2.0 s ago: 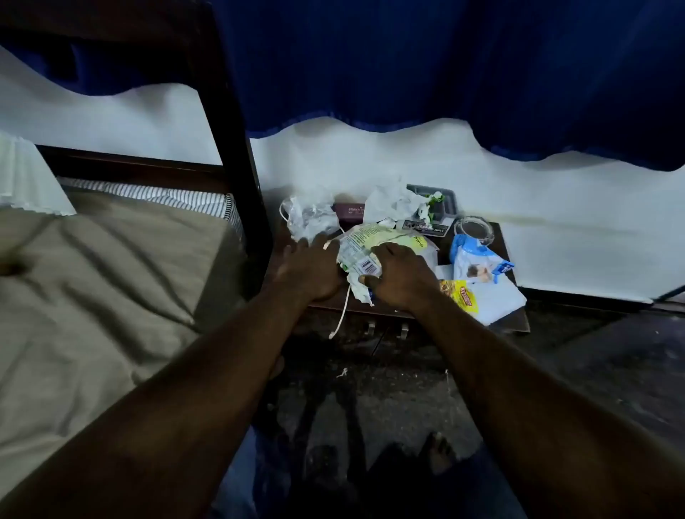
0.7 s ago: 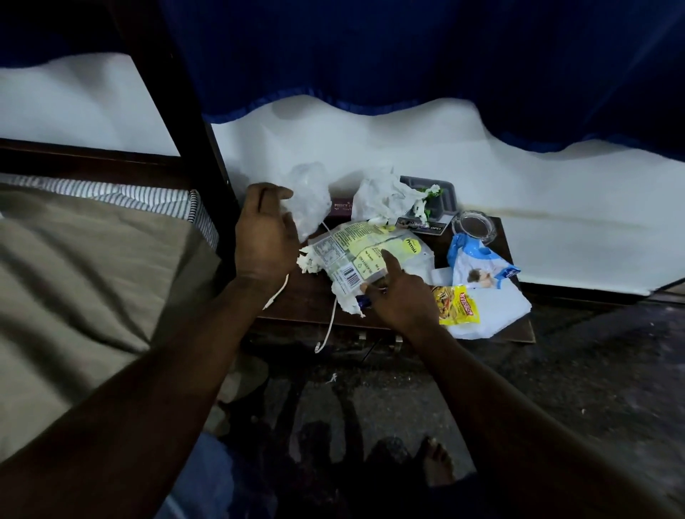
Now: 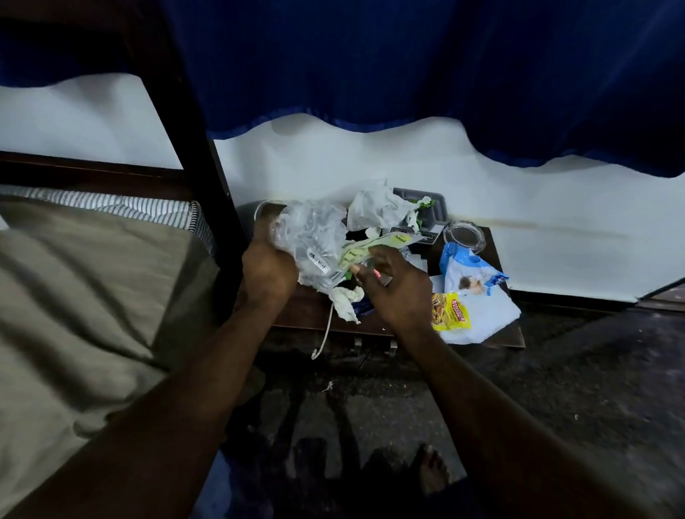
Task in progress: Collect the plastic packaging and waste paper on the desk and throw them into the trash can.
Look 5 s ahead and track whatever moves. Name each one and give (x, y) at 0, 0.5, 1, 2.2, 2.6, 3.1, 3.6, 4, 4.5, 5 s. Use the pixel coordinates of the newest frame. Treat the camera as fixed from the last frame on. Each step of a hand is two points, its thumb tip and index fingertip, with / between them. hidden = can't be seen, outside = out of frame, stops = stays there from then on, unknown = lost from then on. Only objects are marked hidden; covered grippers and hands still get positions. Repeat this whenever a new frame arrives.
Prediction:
clear crumpled plastic bag: (310, 238) (330, 248) (339, 270) (360, 303) (359, 299) (365, 303) (374, 319) (387, 304) (396, 306) (387, 298)
pale yellow printed plastic packet: (369, 251) (378, 240) (372, 278) (371, 264) (372, 254) (373, 263) (382, 267) (386, 259) (396, 261) (383, 251)
blue and white wrapper: (470, 271) (470, 271) (470, 271) (470, 271) (470, 271) (470, 271) (470, 271) (470, 271) (458, 265) (414, 243)
left hand: (274, 246)/(277, 218) (321, 240)/(327, 244) (330, 279)/(336, 246) (374, 271)/(369, 284) (369, 261)/(362, 264) (373, 272)/(368, 256) (396, 272)/(386, 265) (397, 264)/(386, 256) (405, 269)/(402, 251) (396, 259)/(391, 245)
right hand: (356, 262)/(371, 251) (381, 262)/(395, 230) (372, 268)/(370, 264) (374, 257)/(371, 267) (385, 259)/(358, 265) (378, 266)/(392, 259) (390, 260)/(395, 271) (431, 248)/(419, 262) (447, 286)/(462, 283) (417, 263)/(429, 248)

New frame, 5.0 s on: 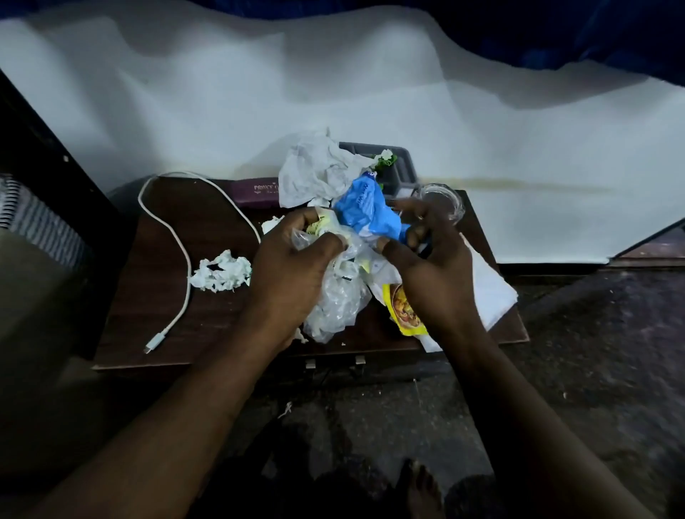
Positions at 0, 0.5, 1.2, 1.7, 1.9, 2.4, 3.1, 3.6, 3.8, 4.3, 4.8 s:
clear crumpled plastic bag: (336, 300) (298, 322) (249, 300) (258, 287) (278, 297) (368, 352) outside outside outside outside outside
pale yellow printed plastic packet: (322, 226) (283, 242) (218, 225) (224, 209) (256, 214) (361, 255) outside outside outside outside outside
blue and white wrapper: (369, 210) (313, 216) (252, 197) (257, 180) (291, 186) (392, 229) outside outside outside outside outside
white thin plastic bag: (318, 170) (318, 170) (318, 170) (346, 169) (363, 191) (419, 178) (683, 387) hidden hidden hidden hidden
left hand: (343, 235)/(333, 214) (331, 238)/(312, 218) (259, 213)/(234, 189) (266, 202)/(250, 185) (302, 212)/(301, 199) (426, 263)/(380, 216) outside outside outside outside outside
right hand: (377, 240)/(392, 214) (331, 230)/(318, 217) (301, 185)/(339, 175) (346, 182)/(369, 188) (362, 215)/(358, 216) (426, 237)/(412, 230) outside outside outside outside outside

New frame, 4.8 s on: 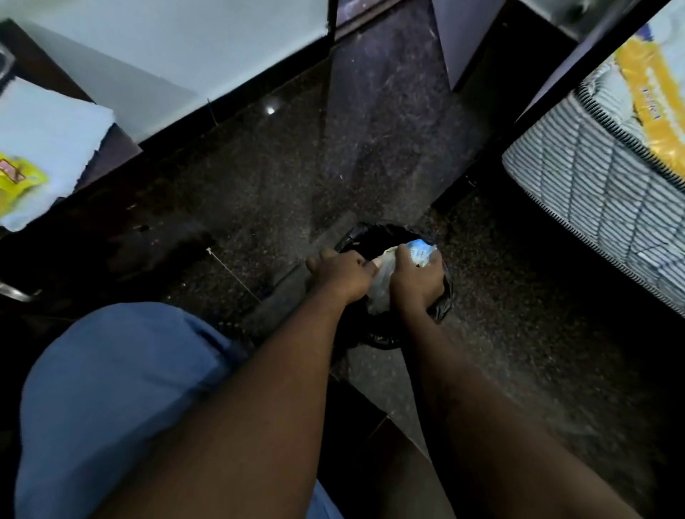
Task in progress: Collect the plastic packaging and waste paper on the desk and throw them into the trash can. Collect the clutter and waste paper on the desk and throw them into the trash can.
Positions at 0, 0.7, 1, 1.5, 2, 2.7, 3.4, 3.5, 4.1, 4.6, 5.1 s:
clear crumpled plastic bag: (381, 287) (336, 258) (306, 237) (297, 245) (285, 254) hidden hidden hidden hidden hidden hidden
pale yellow printed plastic packet: (390, 255) (345, 229) (310, 206) (289, 206) hidden hidden hidden hidden hidden hidden hidden
blue and white wrapper: (420, 251) (363, 223) (327, 195) (283, 195) hidden hidden hidden hidden hidden hidden hidden
black lined trash can: (390, 285) (334, 242) (298, 210) stops
yellow seasoning sachet: (13, 180) (13, 180) (13, 180) (13, 180) (13, 180) (13, 180) (13, 180) (13, 180) (13, 180) outside outside
left hand: (380, 258)/(364, 274) (314, 228)/(296, 253) (282, 224)/(261, 229) (278, 209)/(282, 212) (268, 210)/(278, 206) outside/(6, 194) outside outside outside outside outside
right hand: (407, 246)/(430, 249) (347, 218)/(375, 217) (309, 192)/(334, 189) (281, 205)/(316, 192) (281, 208)/(283, 210) (19, 201)/outside outside outside outside outside outside

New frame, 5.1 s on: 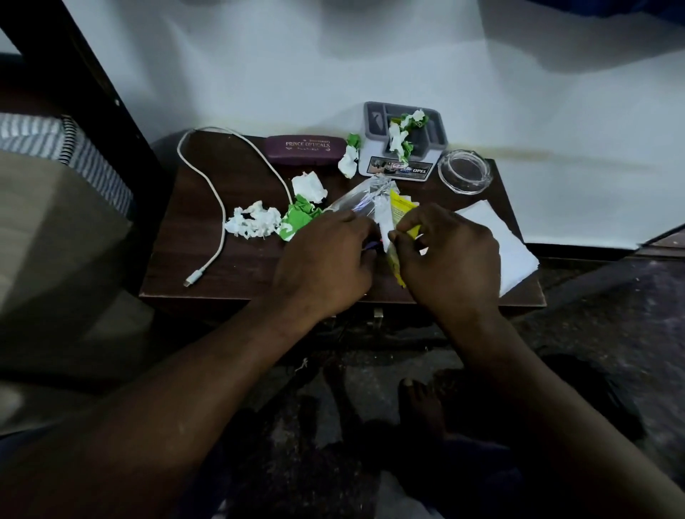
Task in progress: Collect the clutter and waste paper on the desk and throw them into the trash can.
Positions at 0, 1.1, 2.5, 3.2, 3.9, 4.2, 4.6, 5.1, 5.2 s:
yellow seasoning sachet: (402, 230) (377, 246) (323, 292) (330, 307) (342, 272) (366, 260) (371, 206) (364, 207) (363, 207)
crumpled green paper: (299, 216) (308, 188) hidden hidden hidden hidden hidden hidden hidden
ragged crumpled white paper: (253, 220) hidden (256, 217) (260, 200) (303, 223) (321, 208) (346, 187) (370, 172) (359, 165)
white paper scrap: (310, 255) (310, 255) (300, 261) (303, 257) (322, 242) hidden hidden hidden hidden
left hand: (369, 253)/(372, 241) (299, 205)/(296, 194) (261, 248)/(279, 229) (281, 196)/(265, 211) (301, 190)/(315, 199) (387, 161)/(390, 189) (359, 161)/(373, 180) (386, 157)/(379, 178) (366, 152)/(364, 170)
right hand: (397, 233)/(407, 230) (395, 230)/(371, 212) (307, 269)/(282, 256) (308, 283)/(294, 259) (312, 192)/(339, 243) (395, 181)/(374, 187) (412, 153)/(345, 164) (440, 135)/(375, 141) (434, 113)/(367, 131)

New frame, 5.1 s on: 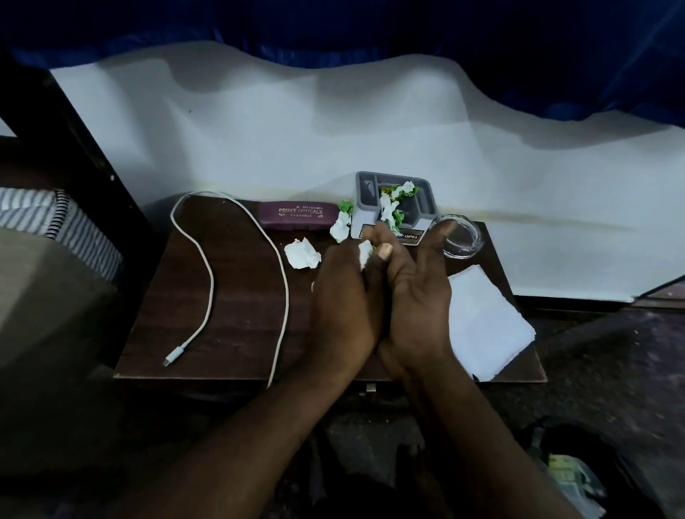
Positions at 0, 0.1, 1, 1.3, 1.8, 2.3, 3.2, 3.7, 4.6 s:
yellow seasoning sachet: (358, 283) (357, 283) (347, 280) (351, 288) (357, 289) (333, 289) (259, 322) (277, 316) (296, 284)
ragged crumpled white paper: (365, 253) (354, 243) (322, 228) (327, 228) (340, 225) (306, 221) hidden hidden hidden
small white paper wad: (302, 254) (302, 254) (302, 254) (302, 254) (302, 254) (303, 253) (304, 253) (317, 255) (312, 219)
twisted green and white paper: (394, 204) (394, 204) (394, 204) (404, 210) (372, 221) (337, 233) hidden hidden hidden
left hand: (380, 242)/(374, 259) (361, 234)/(359, 249) (337, 202)/(332, 244) (363, 224)/(350, 242) (362, 201)/(369, 233) (330, 223)/(327, 215) (290, 276)/(321, 250) (301, 271)/(317, 247) (307, 217)/(302, 222)
right hand: (433, 226)/(369, 222) (427, 210)/(361, 213) (372, 222)/(387, 227) (416, 211)/(422, 210) (371, 242)/(378, 237) (347, 257)/(340, 252) (351, 246)/(334, 243) (368, 242)/(352, 239) (392, 229)/(381, 223)

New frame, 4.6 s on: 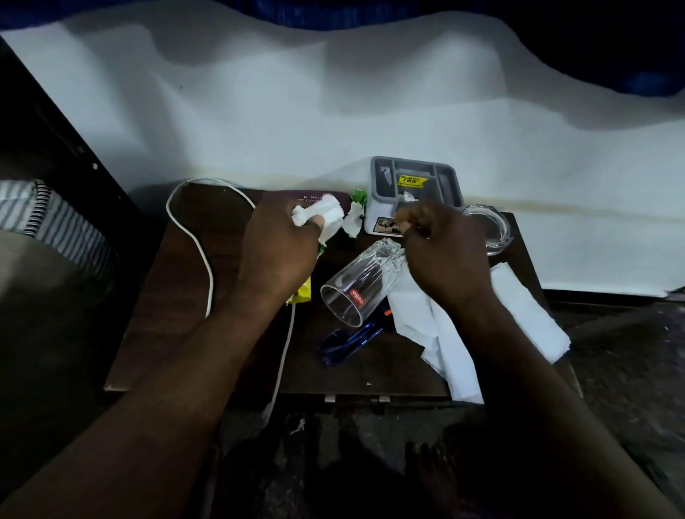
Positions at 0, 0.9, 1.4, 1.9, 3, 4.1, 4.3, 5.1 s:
yellow seasoning sachet: (302, 290) (332, 280) (338, 283) (341, 297) (357, 312) (358, 297) (361, 300) (310, 302)
small white paper wad: (320, 215) (337, 214) (332, 215) (356, 220) (371, 232) (357, 225) (367, 225) (331, 232)
gray plastic desk organizer: (413, 193) (416, 201) (419, 202) (422, 177) (416, 186) (394, 190) (409, 188) (422, 206)
tiny white paper scrap: (409, 197) (409, 197) (413, 207) (416, 185) (406, 192) (411, 251) (423, 249) (434, 253)
left hand: (314, 214)/(309, 219) (338, 211)/(348, 222) (352, 218)/(363, 222) (363, 237)/(385, 189) (383, 236)/(366, 182) (377, 232)/(352, 185) (391, 236)/(370, 174) (336, 244)/(349, 210)
right hand: (411, 227)/(398, 220) (439, 237)/(449, 210) (443, 229)/(436, 229) (454, 214)/(452, 210) (404, 246)/(392, 192) (420, 242)/(423, 219) (442, 229)/(438, 218) (442, 231)/(448, 233)

